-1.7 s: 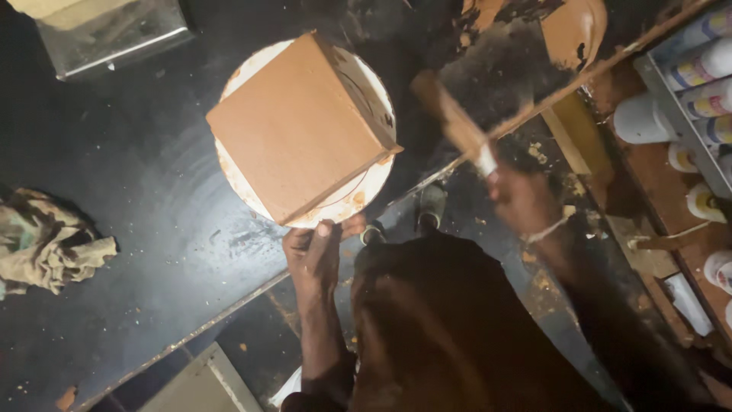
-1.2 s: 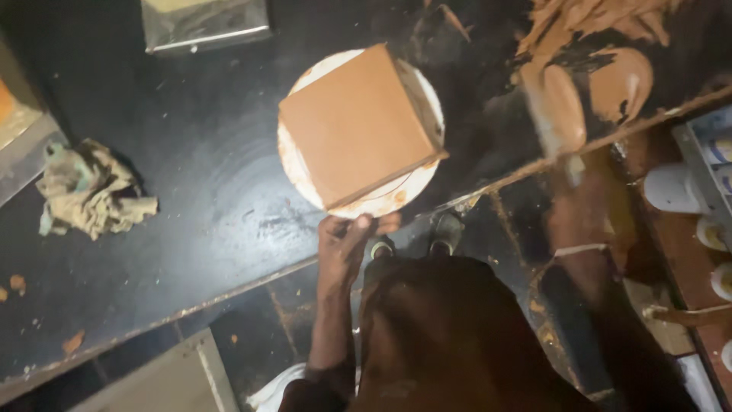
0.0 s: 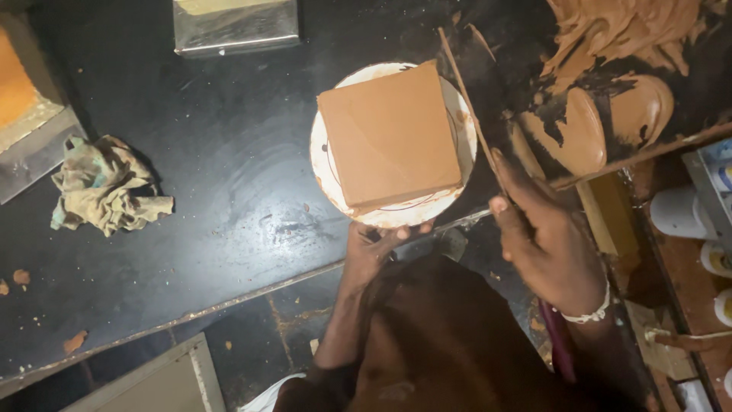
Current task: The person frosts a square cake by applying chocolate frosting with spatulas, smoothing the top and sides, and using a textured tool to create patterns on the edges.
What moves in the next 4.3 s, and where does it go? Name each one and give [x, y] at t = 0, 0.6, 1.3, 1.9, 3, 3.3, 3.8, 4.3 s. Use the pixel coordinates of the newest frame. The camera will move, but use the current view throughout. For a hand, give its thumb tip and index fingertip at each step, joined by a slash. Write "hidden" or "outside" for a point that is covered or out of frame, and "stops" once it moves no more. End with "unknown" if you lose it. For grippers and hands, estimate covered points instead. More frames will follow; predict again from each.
square chocolate-frosted cake: [389, 136] [397, 131] [410, 121] [413, 121] [409, 127] [405, 131] [398, 132] [367, 149]
white round cake turntable: [393, 145] [400, 143] [413, 132] [413, 133] [411, 137] [407, 139] [402, 141] [373, 154]
long icing spatula with purple handle: [503, 189] [479, 190] [579, 181] [614, 164] [586, 163] [511, 238] [586, 181] [551, 239]
left hand: [410, 231]/[409, 218] [426, 230]/[421, 203] [442, 224]/[438, 196] [391, 226]/[380, 211] [394, 224]/[381, 203] [389, 228]/[375, 202] [389, 232]/[377, 210] [391, 228]/[376, 203]
right hand: [495, 200]/[498, 153] [476, 204]/[481, 153] [574, 212]/[578, 177] [605, 182]/[616, 164] [576, 192]/[586, 161] [521, 272]/[518, 229] [575, 212]/[578, 179] [568, 241]/[549, 241]

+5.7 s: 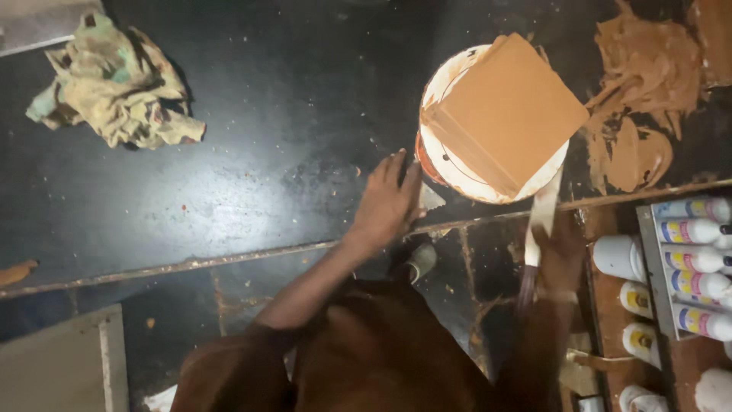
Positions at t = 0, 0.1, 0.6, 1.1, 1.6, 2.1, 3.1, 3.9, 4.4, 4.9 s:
square chocolate-frosted cake: [509, 112] [509, 112] [509, 112] [509, 112] [509, 112] [498, 110] [524, 133] [523, 144] [541, 141] [536, 151]
white round cake turntable: [494, 125] [494, 125] [494, 125] [494, 125] [494, 125] [479, 122] [506, 145] [499, 150] [520, 154] [520, 161]
long icing spatula with purple handle: [540, 223] [522, 217] [520, 217] [522, 210] [609, 187] [651, 191] [580, 151] [599, 196] [588, 175] [596, 151]
left hand: [421, 210]/[416, 159] [421, 210]/[417, 160] [408, 206]/[416, 166] [416, 215]/[417, 168] [428, 211]/[418, 168] [426, 170]/[422, 149] [446, 166]/[452, 128] [434, 142]/[445, 108] [455, 178]/[471, 147] [463, 177]/[478, 141]
right hand: [536, 226]/[553, 202] [525, 190]/[538, 168] [521, 193]/[524, 172] [519, 188]/[524, 162] [604, 207]/[593, 192] [655, 217]/[670, 179] [628, 182]/[556, 159] [654, 230]/[609, 191] [649, 220]/[614, 179] [627, 196]/[612, 152]

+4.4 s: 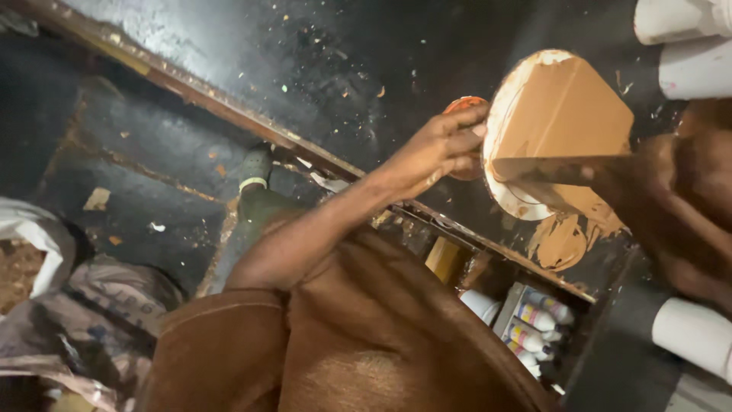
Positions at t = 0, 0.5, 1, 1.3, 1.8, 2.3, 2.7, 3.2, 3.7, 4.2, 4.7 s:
square chocolate-frosted cake: [568, 128] [561, 134] [557, 128] [558, 117] [546, 113] [552, 109] [564, 106] [565, 100] [563, 104] [563, 106] [547, 112]
white round cake turntable: [538, 135] [537, 141] [530, 133] [527, 123] [517, 119] [528, 112] [537, 112] [540, 108] [541, 112] [540, 115] [522, 120]
long icing spatula with purple handle: [595, 172] [607, 155] [600, 173] [599, 192] [579, 181] [608, 142] [611, 148] [624, 129] [640, 116] [614, 129] [602, 157]
left hand: [483, 122]/[496, 110] [497, 121]/[521, 98] [497, 93]/[511, 65] [495, 70]/[513, 58] [490, 49]/[504, 42] [467, 70]/[493, 58] [486, 85]/[512, 85] [491, 83]/[519, 79] [494, 92]/[521, 95] [492, 81]/[519, 79] [479, 73]/[503, 71]
right hand: [626, 225]/[617, 180] [615, 201]/[615, 163] [605, 209]/[603, 185] [598, 231]/[593, 213] [608, 186]/[597, 177] [606, 131]/[593, 131] [620, 143]/[604, 146] [633, 115]/[633, 123] [631, 110]/[632, 116] [622, 131]/[623, 134] [595, 147]/[599, 144]

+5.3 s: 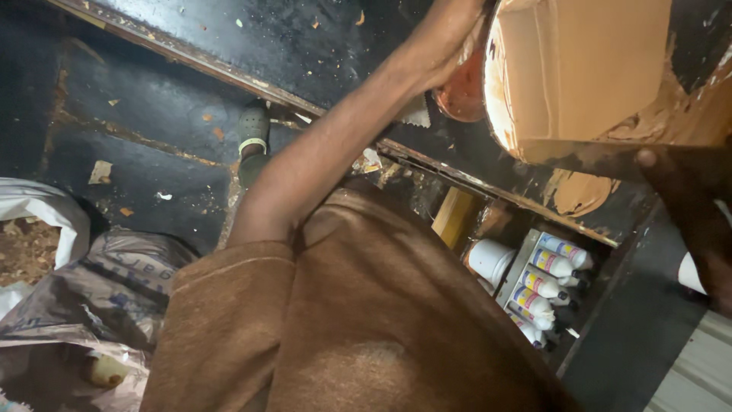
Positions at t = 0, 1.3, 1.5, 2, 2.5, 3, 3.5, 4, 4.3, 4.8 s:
square chocolate-frosted cake: [589, 66] [636, 37] [624, 43] [586, 68] [572, 76] [585, 70] [565, 55] [566, 70] [555, 65] [555, 65]
white round cake turntable: [556, 69] [598, 53] [588, 58] [550, 70] [542, 74] [554, 65] [563, 46] [564, 70] [557, 59] [557, 59]
long icing spatula with purple handle: [640, 159] [678, 87] [670, 99] [636, 143] [621, 191] [625, 194] [546, 180] [494, 238] [510, 190] [520, 160]
triangular serrated icing comb: [416, 112] [416, 112] [416, 112] [416, 112] [416, 112] [416, 112] [416, 112] [416, 112] [421, 95] [400, 120]
left hand: outside outside outside outside outside outside/[497, 23] outside/[501, 4] outside/[489, 33] [408, 114]/[439, 32] [386, 129]/[423, 58]
right hand: [653, 138]/[657, 128] [670, 108]/[666, 96] [656, 119]/[652, 104] [659, 158]/[660, 135] [629, 181]/[631, 158] [596, 199]/[603, 172] [509, 226]/[525, 207] [503, 242]/[503, 232] [522, 169]/[528, 163] [421, 114]/[443, 109]

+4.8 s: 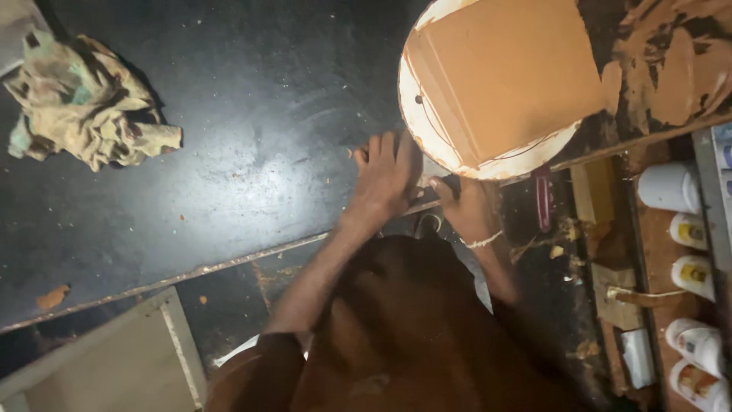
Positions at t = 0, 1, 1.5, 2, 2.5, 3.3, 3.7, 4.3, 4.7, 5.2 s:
square chocolate-frosted cake: [509, 71] [481, 76] [476, 79] [477, 79] [478, 79] [480, 75] [480, 77] [472, 75] [480, 80] [479, 78]
triangular serrated icing comb: [426, 174] [624, 158] [632, 72] [615, 50] [599, 68] [551, 179] [647, 218] [597, 194] [669, 219] [625, 42]
left hand: [416, 193]/[404, 132] [399, 144]/[405, 130] [436, 173]/[443, 156] [442, 175]/[449, 158] [444, 176]/[448, 158] [452, 178]/[452, 155] [447, 176]/[446, 153] [443, 180]/[442, 154] [456, 186]/[457, 172] [450, 183]/[453, 166]
right hand: [428, 176]/[446, 154] [644, 197]/[653, 177] [664, 103]/[669, 90] [641, 88]/[657, 80] [627, 104]/[644, 90] [598, 212]/[617, 193] [658, 235]/[665, 218] [608, 214]/[632, 188] [675, 232]/[658, 227] [656, 82]/[644, 100]

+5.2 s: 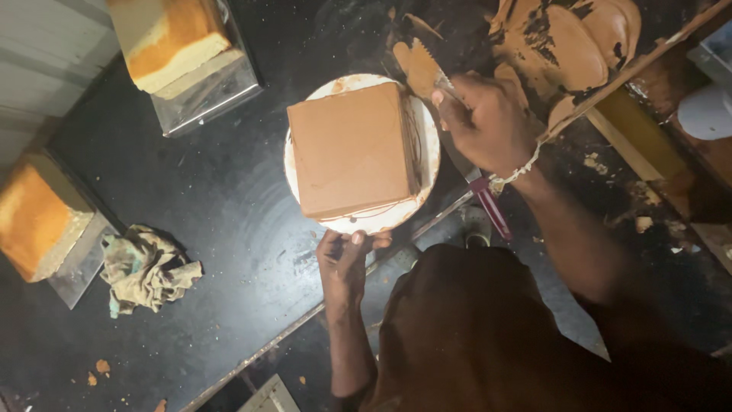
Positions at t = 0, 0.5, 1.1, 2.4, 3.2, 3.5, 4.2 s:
triangular serrated icing comb: [426, 71] [417, 97] [426, 173] [565, 151] [419, 106] [413, 129] [413, 228]
left hand: [361, 235]/[363, 219] [363, 234]/[366, 219] [364, 232]/[366, 214] [377, 246]/[389, 226] [355, 239]/[377, 225] [358, 238]/[376, 224] [367, 237]/[382, 222]
right hand: [440, 97]/[451, 107] [428, 121]/[435, 119] [441, 196]/[454, 197] [566, 175]/[552, 181] [427, 134]/[445, 139] [421, 156]/[438, 159] [432, 251]/[436, 245]

